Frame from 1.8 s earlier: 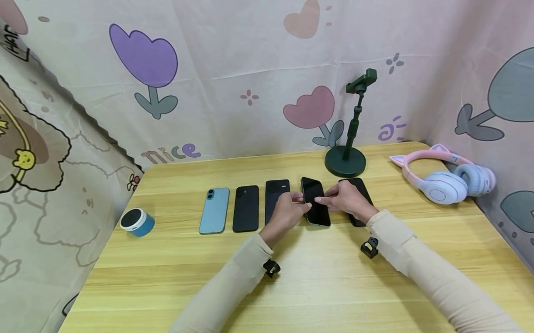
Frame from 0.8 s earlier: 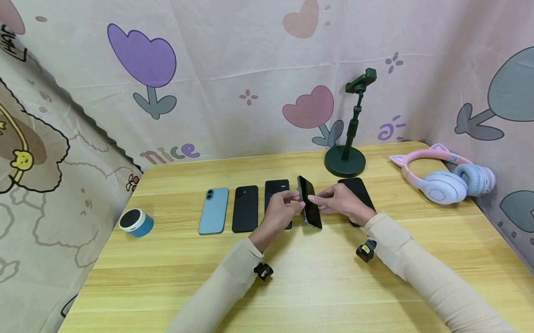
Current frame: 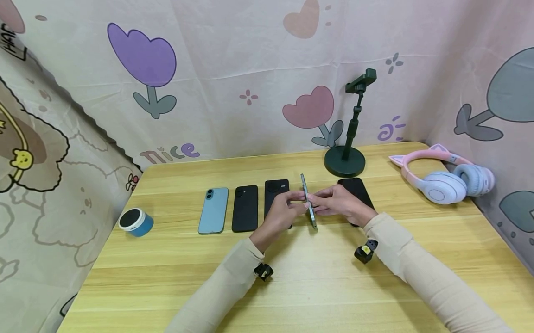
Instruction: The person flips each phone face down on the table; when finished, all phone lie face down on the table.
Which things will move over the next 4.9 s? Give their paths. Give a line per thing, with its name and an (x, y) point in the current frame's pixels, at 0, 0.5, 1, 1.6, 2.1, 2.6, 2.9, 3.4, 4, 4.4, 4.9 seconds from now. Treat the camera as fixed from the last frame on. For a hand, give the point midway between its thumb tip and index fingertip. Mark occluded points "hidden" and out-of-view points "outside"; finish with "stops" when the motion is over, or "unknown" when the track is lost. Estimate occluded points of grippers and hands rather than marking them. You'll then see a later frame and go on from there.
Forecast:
left hand: (304, 199) (310, 205) (309, 209) (308, 211) (307, 211) (308, 205) (320, 205) (337, 215) (345, 214) (349, 211) (346, 208)
right hand: (304, 199) (306, 198) (309, 196) (313, 197) (315, 199) (326, 196) (339, 193) (359, 193) (362, 199) stops

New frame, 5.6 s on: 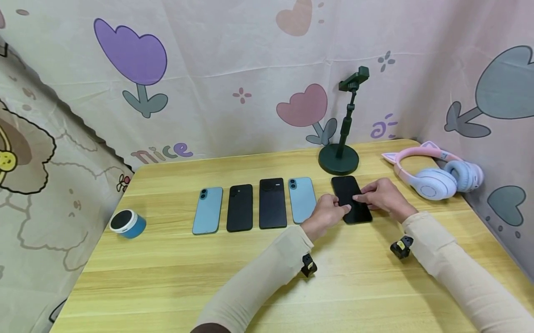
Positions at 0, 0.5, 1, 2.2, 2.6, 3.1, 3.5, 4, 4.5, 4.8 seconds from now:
black phone: (351, 200) (348, 198) (340, 198) (333, 198) (334, 197) (334, 197) (336, 197) stops
left hand: (341, 203) (337, 201) (329, 200) (323, 199) (325, 197) (329, 198) (335, 198) (338, 204) (339, 209) (337, 209)
right hand: (354, 195) (350, 195) (343, 196) (333, 195) (334, 194) (332, 193) (333, 192) (334, 191) (339, 189) (341, 190)

